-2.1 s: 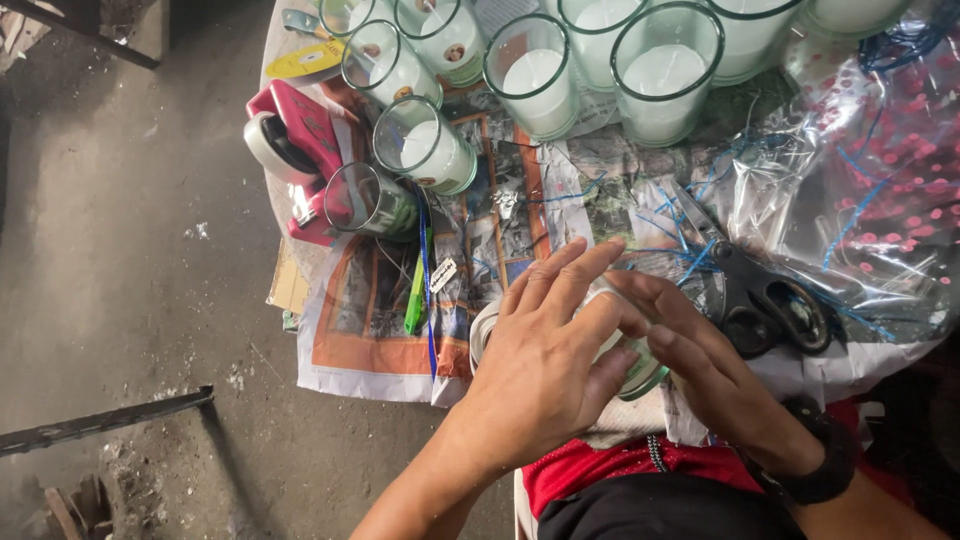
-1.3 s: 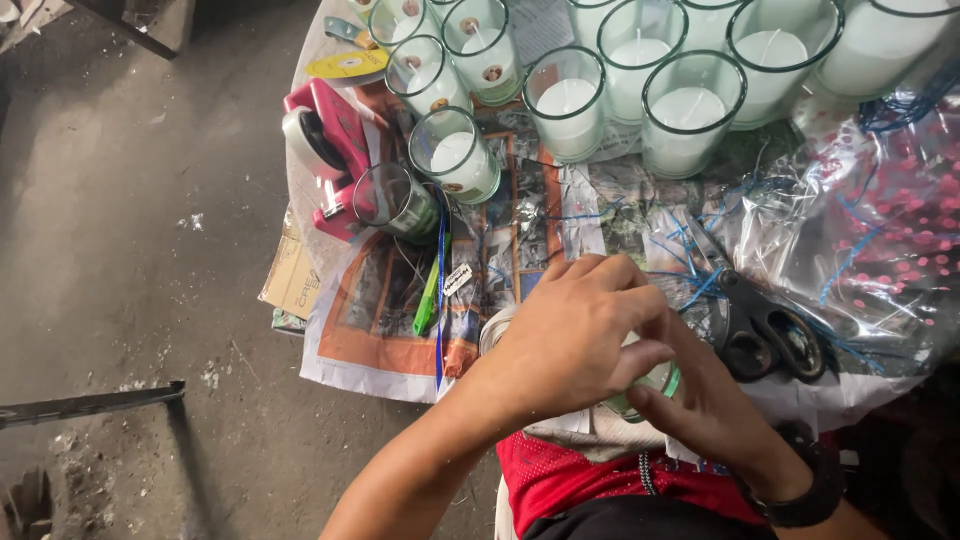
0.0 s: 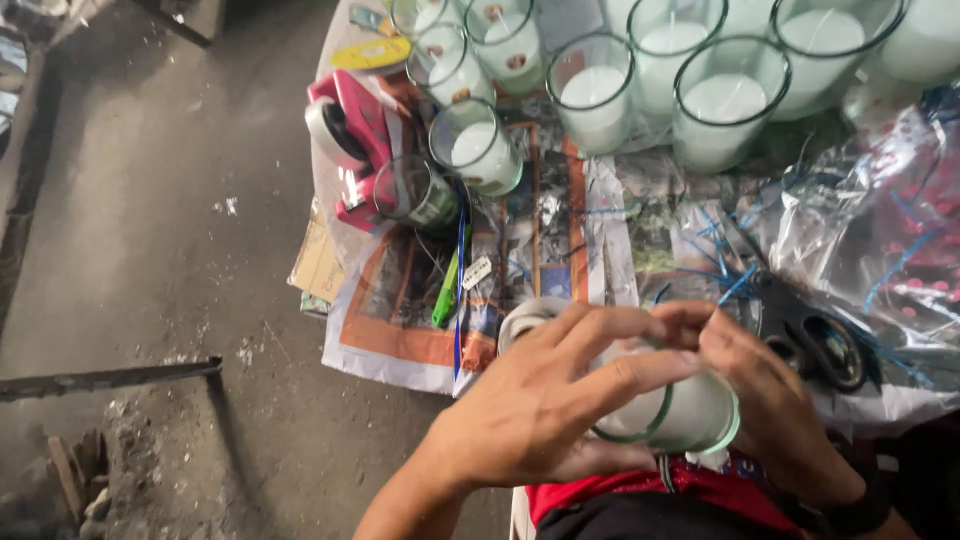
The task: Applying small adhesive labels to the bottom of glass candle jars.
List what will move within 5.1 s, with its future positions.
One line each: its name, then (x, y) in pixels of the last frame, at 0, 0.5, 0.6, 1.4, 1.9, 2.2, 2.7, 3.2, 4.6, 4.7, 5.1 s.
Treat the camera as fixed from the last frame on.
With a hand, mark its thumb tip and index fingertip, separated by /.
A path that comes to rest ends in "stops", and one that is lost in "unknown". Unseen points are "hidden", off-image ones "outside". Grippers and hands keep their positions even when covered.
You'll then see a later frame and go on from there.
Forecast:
glass candle jar: (667, 402) (611, 243) (608, 241) (582, 255) (582, 255) (582, 255) (582, 255) (582, 255) (645, 310) (648, 309) (658, 312)
white roll of stickers: (528, 322) (528, 322) (528, 322) (492, 365) (523, 370) (518, 365) (512, 354) (518, 363) hidden hidden (583, 383)
small round sticker: hidden hidden hidden hidden hidden hidden hidden (576, 447) (603, 352) (605, 343) (634, 336)
left hand: (657, 454)/(683, 358) (610, 294)/(649, 224) (613, 299)/(642, 223) (514, 422)/(512, 399) (519, 402)/(517, 392) (514, 399)/(506, 377) (465, 386)/(485, 370) (536, 437)/(549, 363) (580, 358)/(583, 354) (588, 349)/(591, 349) (618, 343)/(619, 338)
right hand: (704, 344)/(661, 318) (663, 389)/(656, 346) (652, 394)/(644, 357) (571, 409)/(567, 392) (561, 413)/(563, 393) (548, 402)/(550, 382) (537, 385)/(544, 366) (598, 435)/(603, 453) (653, 319)/(629, 258) (676, 302)/(644, 254) (698, 304)/(672, 244)

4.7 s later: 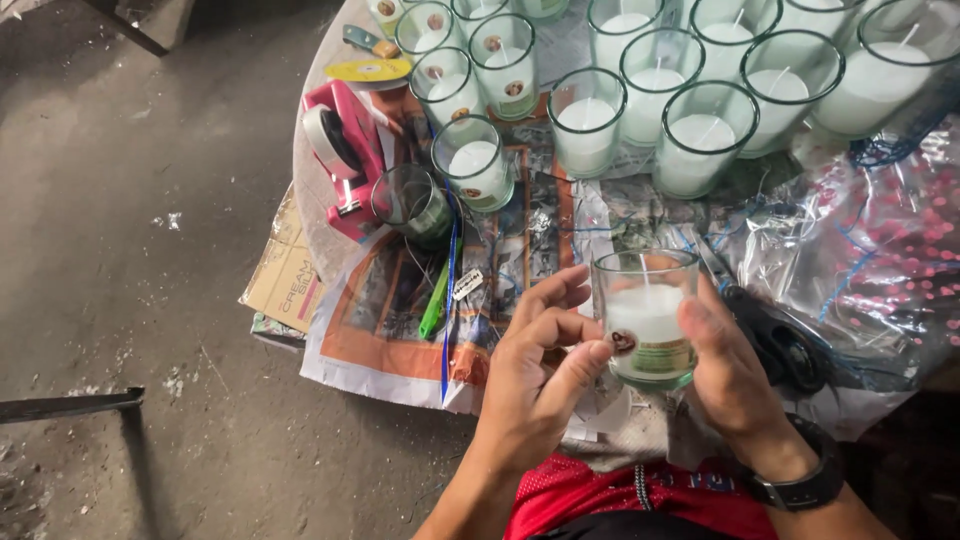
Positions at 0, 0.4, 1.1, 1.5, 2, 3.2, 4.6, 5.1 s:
glass candle jar: (648, 318) (655, 322) (653, 326) (662, 332) (673, 335) (658, 334) (556, 11) (543, 23)
small round sticker: (622, 342) (646, 337) (645, 333) (669, 338) hidden hidden (556, 17) (547, 29)
left hand: (609, 347)/(607, 349) (632, 343)/(629, 341) (632, 335)/(624, 338) (619, 334)/(594, 335) (529, 319)/(529, 316) (681, 391)/(649, 261) outside (585, 142)/(570, 146)
right hand: (680, 307)/(641, 267) (697, 311)/(665, 259) (690, 315)/(666, 263) (664, 337)/(666, 269) (640, 379)/(686, 270) (656, 391)/(690, 296) (659, 379)/(666, 310) (659, 395)/(683, 317)

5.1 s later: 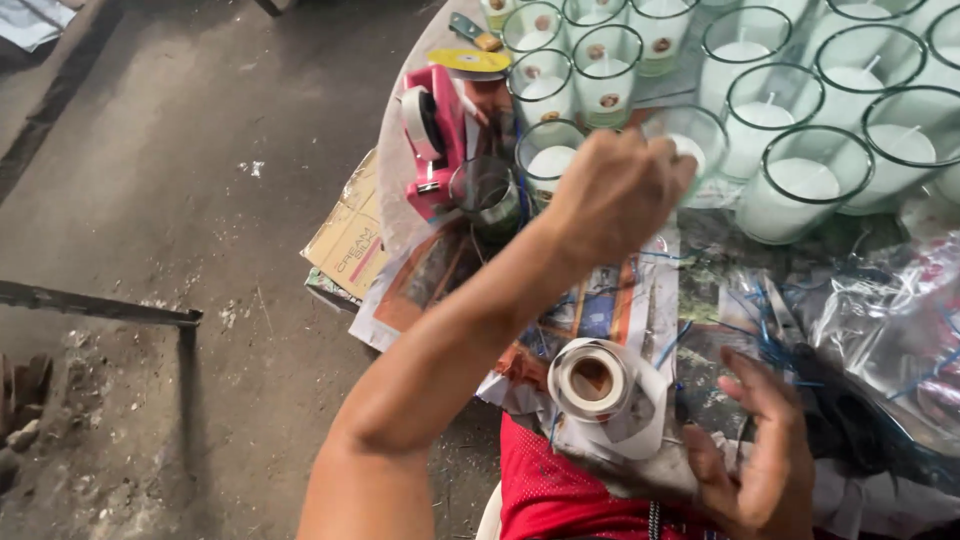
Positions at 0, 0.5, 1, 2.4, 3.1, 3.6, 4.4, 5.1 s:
glass candle jar: (682, 150) (704, 384) (712, 373) (708, 380) (721, 355) (721, 355) (723, 369) (724, 375)
green rectangular label: hidden hidden hidden (477, 201) (735, 489) (653, 418) (715, 406) (725, 419)
left hand: (675, 169)/(658, 170) (661, 382)/(662, 363) (514, 223)/(499, 194) (476, 191)/(475, 181) (724, 515)/(746, 527) (631, 407)/(634, 405) (686, 390)/(671, 405) (707, 412)/(676, 409)
right hand: (699, 433)/(741, 362) (687, 447)/(781, 390) (699, 436)/(785, 372) (703, 439)/(782, 378) (795, 498)/(719, 520) (760, 450)/(754, 448) (817, 384)/(734, 316) (778, 414)/(720, 320)

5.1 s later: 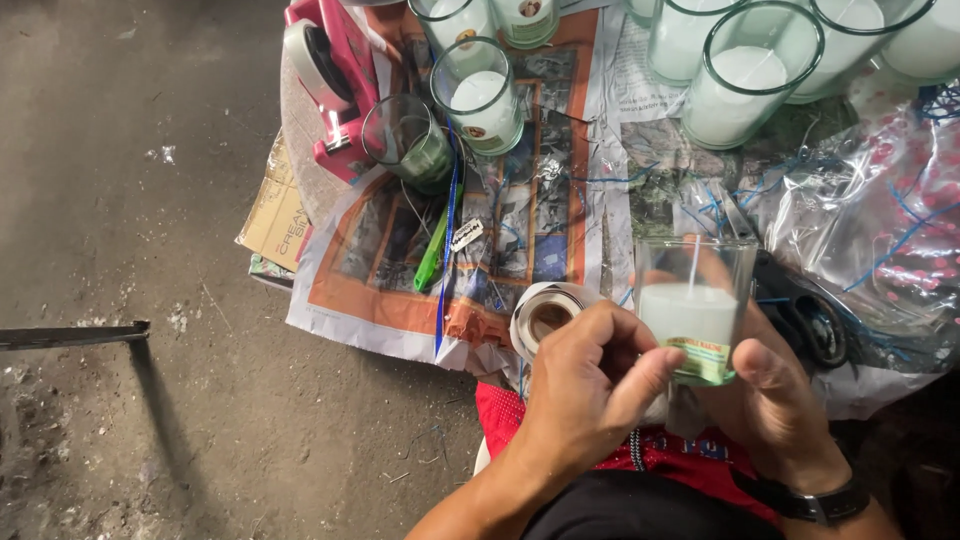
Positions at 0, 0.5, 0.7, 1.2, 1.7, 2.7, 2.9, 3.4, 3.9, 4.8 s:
glass candle jar: (690, 310) (694, 309) (683, 309) (678, 327) (680, 321) (695, 311) (696, 309) (689, 312) (689, 310) (688, 294)
green rectangular label: (696, 359) (700, 355) (692, 351) (719, 348) (720, 338) (733, 332) (735, 332) (734, 330) (732, 322) (738, 295)
green plastic stick tool: (432, 252) (432, 252) (432, 252) (433, 234) (420, 265) hidden hidden (443, 235) stops
razor blade: (466, 234) (466, 234) (466, 234) (466, 234) (466, 234) (468, 233) (488, 234) (669, 288) (674, 300) hidden
left hand: (676, 353)/(644, 355) (681, 350)/(646, 354) (678, 357)/(647, 350) (434, 259)/(413, 246) (420, 292)/(413, 292) (470, 245)/(451, 234) (490, 247)/(472, 243) (658, 283)/(649, 275) (653, 291)/(643, 296) (637, 318)/(635, 321)
right hand: (753, 351)/(680, 249) (798, 355)/(694, 251) (704, 355)/(703, 252) (721, 366)/(667, 253) (724, 341)/(674, 254) (745, 340)/(682, 251) (749, 312)/(689, 244) (738, 314)/(679, 252) (737, 299)/(667, 251) (737, 311)/(664, 249)

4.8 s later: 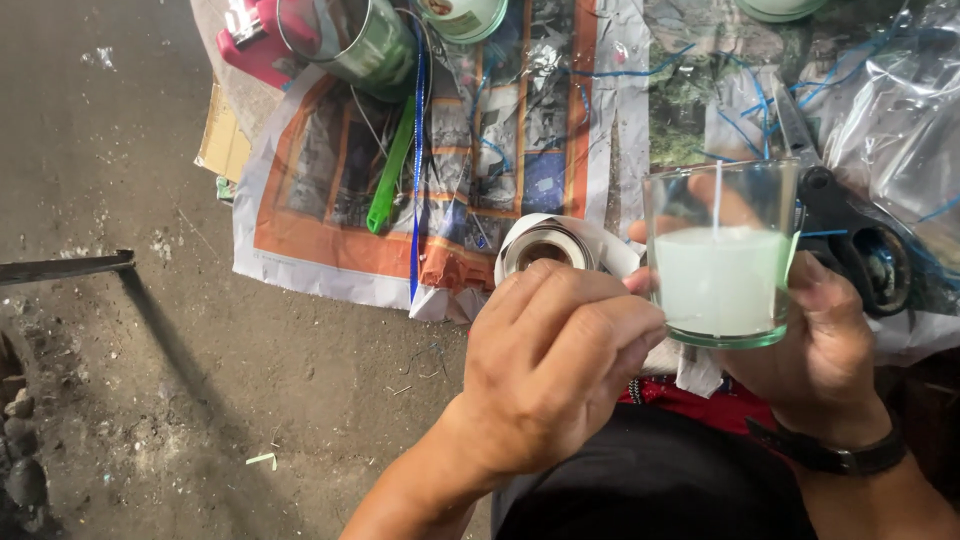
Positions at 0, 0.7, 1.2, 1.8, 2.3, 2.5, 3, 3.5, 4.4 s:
green rectangular label: (790, 258) (785, 258) (786, 261) (782, 266) (783, 270) stops
left hand: (651, 303)/(648, 309) (687, 343)/(682, 343) (687, 336)/(688, 333) (680, 295)/(688, 280) (700, 347)/(689, 350) (677, 307)/(690, 325) (687, 293)/(682, 282) (671, 263)/(676, 262) (646, 381)/(668, 349)

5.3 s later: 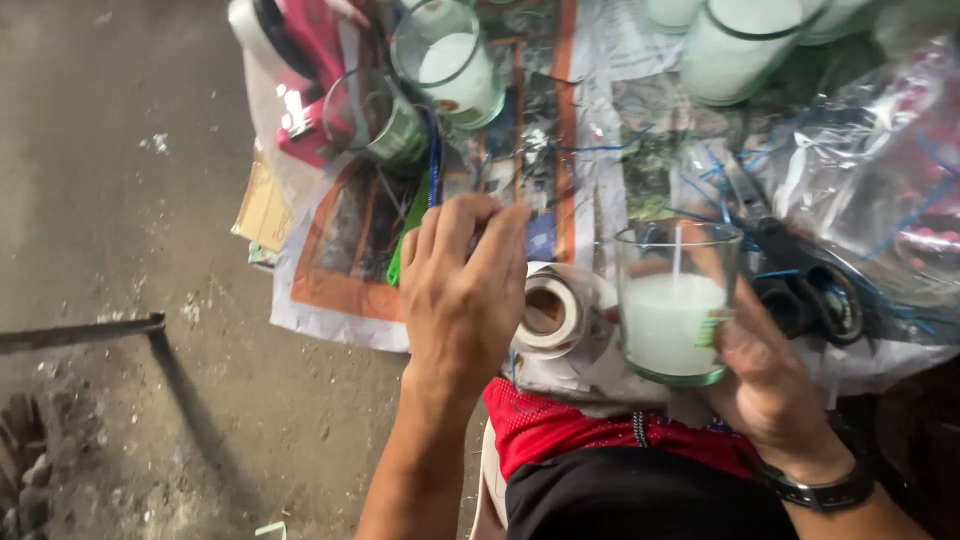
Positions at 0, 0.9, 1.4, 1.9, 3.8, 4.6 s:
glass candle jar: (677, 303) (698, 312) (691, 311) (676, 307) (684, 292) (674, 300)
green rectangular label: (713, 330) (694, 355) (688, 364) (674, 354) (690, 334) (667, 347)
left hand: (517, 217)/(521, 215) (665, 351)/(637, 356) (658, 363)/(626, 369) (640, 357)/(619, 358) (280, 179)/(294, 187) (648, 347)/(604, 326)
right hand: (720, 329)/(682, 229) (765, 364)/(736, 240) (714, 370)/(713, 232) (700, 356)/(688, 227) (713, 340)/(690, 210) (695, 345)/(686, 224)

